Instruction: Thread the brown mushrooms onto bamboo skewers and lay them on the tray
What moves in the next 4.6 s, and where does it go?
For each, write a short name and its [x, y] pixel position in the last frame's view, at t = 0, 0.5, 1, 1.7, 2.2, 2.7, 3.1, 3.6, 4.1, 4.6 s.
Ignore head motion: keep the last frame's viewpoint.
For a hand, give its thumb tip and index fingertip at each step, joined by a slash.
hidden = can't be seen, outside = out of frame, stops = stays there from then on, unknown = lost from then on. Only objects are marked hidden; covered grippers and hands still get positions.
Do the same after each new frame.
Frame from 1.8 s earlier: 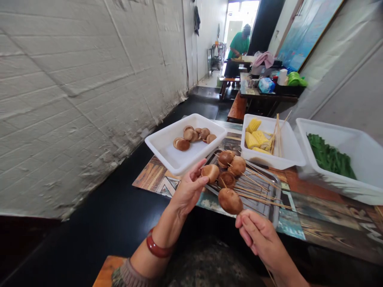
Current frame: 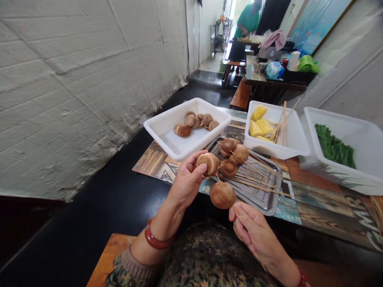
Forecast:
small brown mushroom with pale ring: [208, 164] [210, 166] [212, 169] [210, 175] [208, 178] [210, 178] [207, 175] [210, 168] [213, 167] [214, 166]
bamboo skewer: [218, 179] [219, 180] [220, 180] [229, 208] [229, 212] [231, 210] [228, 208] [230, 204] [231, 201] [222, 178]
left hand: [209, 165]/[208, 152] [212, 168]/[211, 155] [216, 171]/[215, 159] [207, 167]/[216, 164] [206, 173]/[213, 167] [208, 173]/[213, 168] [207, 170]/[212, 168] [211, 173]/[217, 169] [223, 182]/[228, 179] [228, 186]/[231, 185]
right hand: [233, 205]/[229, 220] [232, 204]/[228, 220] [230, 205]/[227, 220] [230, 206]/[227, 220] [231, 217]/[225, 226] [234, 214]/[227, 226] [231, 212]/[224, 224] [232, 208]/[225, 219] [234, 204]/[227, 216] [232, 203]/[227, 214]

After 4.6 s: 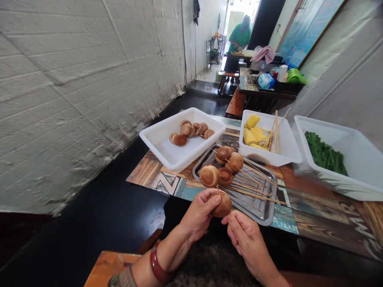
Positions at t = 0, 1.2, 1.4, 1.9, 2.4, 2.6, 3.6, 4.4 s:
small brown mushroom with pale ring: [209, 176] [208, 170] [207, 172] [211, 176] [218, 180] [219, 182] [217, 192] [214, 203]
large brown mushroom: [222, 204] [223, 206] [222, 207] [224, 209] [225, 211] [227, 216] [227, 233] [222, 236]
bamboo skewer: [217, 188] [218, 186] [217, 189] [219, 194] [226, 199] [228, 198] [227, 208] [226, 218]
left hand: [223, 197]/[226, 196] [226, 196]/[228, 194] [209, 179]/[218, 180] [213, 179]/[215, 176] [221, 184]/[222, 178] [221, 186]/[223, 179] [219, 192]/[221, 184] [215, 200]/[220, 194]
right hand: [227, 214]/[223, 227] [231, 217]/[224, 229] [231, 218]/[225, 229] [231, 222]/[231, 229] [228, 204]/[224, 203] [231, 204]/[226, 206] [229, 211]/[224, 219] [225, 218]/[220, 225]

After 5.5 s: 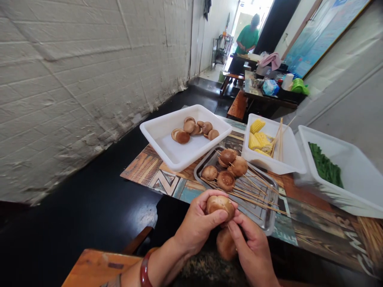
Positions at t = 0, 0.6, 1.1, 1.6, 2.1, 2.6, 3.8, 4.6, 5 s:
small brown mushroom with pale ring: [220, 208] [220, 206] [217, 202] [216, 202] [220, 206] [220, 206] [213, 195] [221, 194] [212, 189]
large brown mushroom: [226, 244] [228, 248] [228, 248] [226, 250] [226, 250] [226, 247] [219, 229] [223, 220] [218, 213]
bamboo skewer: [227, 225] [227, 223] [224, 219] [225, 219] [227, 223] [227, 222] [238, 256] [249, 277] [236, 242]
left hand: [228, 214]/[227, 198] [225, 208]/[225, 195] [223, 202]/[222, 191] [223, 203]/[221, 193] [228, 208]/[225, 200] [224, 203]/[225, 197] [217, 191]/[215, 182] [225, 191]/[224, 185] [216, 183]/[219, 184]
right hand: [228, 222]/[223, 227] [228, 220]/[222, 232] [228, 219]/[220, 228] [227, 219]/[222, 229] [228, 218]/[224, 229] [227, 218]/[223, 227] [229, 219]/[221, 209] stops

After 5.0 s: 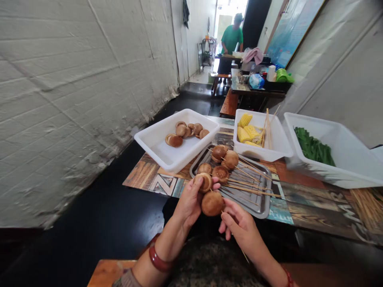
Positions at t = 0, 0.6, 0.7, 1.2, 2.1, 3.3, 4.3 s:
small brown mushroom with pale ring: [203, 183] [205, 179] [206, 179] [209, 178] [201, 169] [195, 173] [196, 174]
large brown mushroom: [212, 203] [214, 199] [214, 199] [216, 197] [209, 187] [201, 192] [203, 192]
bamboo skewer: [230, 226] [223, 209] [224, 209] [225, 208] [230, 216] [220, 221] [222, 221]
bamboo skewer: hidden hidden hidden hidden hidden [238, 186] [260, 189]
left hand: [205, 176]/[210, 178] [198, 172]/[213, 171] [199, 172]/[212, 170] [204, 170]/[215, 170] [198, 169]/[212, 169] [189, 174]/[202, 174] [190, 175]/[206, 175]
right hand: [220, 211]/[217, 202] [223, 210]/[220, 218] [223, 210]/[220, 219] [225, 207]/[221, 217] [230, 197]/[223, 199] [250, 192]/[242, 188] [262, 190]/[263, 190]

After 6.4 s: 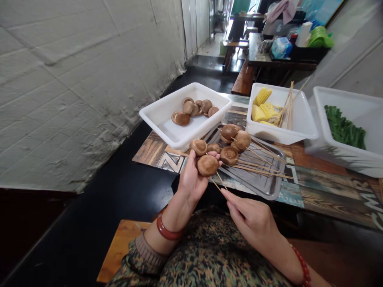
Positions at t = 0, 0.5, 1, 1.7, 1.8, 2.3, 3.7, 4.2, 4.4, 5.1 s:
small brown mushroom with pale ring: [199, 147] [198, 148] [197, 148] [195, 150] [194, 151] [193, 153] [196, 157] stops
large brown mushroom: [208, 165] [207, 167] [208, 168] [210, 168] [209, 168] [207, 168] [208, 174] [208, 175] [210, 177] [212, 178]
left hand: [194, 150]/[209, 149] [193, 151]/[209, 151] [193, 153]/[210, 153] [213, 165]/[209, 155] [213, 164]/[208, 156] [215, 166]/[210, 158] [215, 175]/[213, 163] [213, 173]/[213, 165] [214, 175]/[215, 166] [195, 159]/[211, 158]
right hand: [231, 205]/[219, 191] [229, 203]/[217, 191] [228, 203]/[218, 193] [231, 201]/[224, 196] [231, 200]/[223, 196] [227, 197]/[220, 196] [218, 194]/[214, 198] [221, 197]/[221, 209] stops

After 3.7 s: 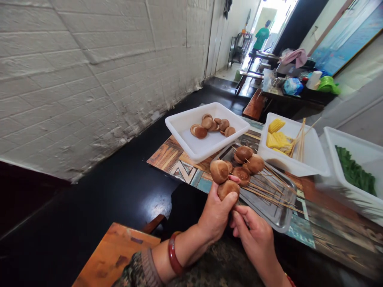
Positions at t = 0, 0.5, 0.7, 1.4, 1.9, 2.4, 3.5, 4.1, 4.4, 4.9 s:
small brown mushroom with pale ring: [219, 171] [218, 172] [220, 173] [222, 173] [226, 172] [230, 173] [220, 173] [219, 174] [219, 175] [218, 180]
large brown mushroom: [229, 191] [229, 192] [230, 193] [234, 196] [238, 196] [239, 196] [232, 196] [230, 198] [231, 200] [231, 206]
bamboo skewer: [234, 208] [234, 211] [236, 211] [235, 212] [236, 212] [236, 212] [233, 215] [231, 214] [230, 215] [229, 221]
left hand: [237, 193]/[234, 180] [235, 191]/[234, 182] [236, 192]/[235, 184] [221, 173]/[233, 175] [225, 177]/[238, 177] [227, 176]/[239, 176] [227, 170]/[229, 169] [226, 171]/[228, 170] [227, 172]/[230, 171] [227, 181]/[230, 175]
right hand: [236, 213]/[230, 217] [237, 217]/[234, 230] [237, 214]/[235, 229] [237, 214]/[234, 227] [239, 215]/[239, 234] [236, 212]/[232, 225] [240, 224]/[234, 235] [236, 219]/[231, 232] [235, 216]/[231, 232] [231, 224]/[225, 234]

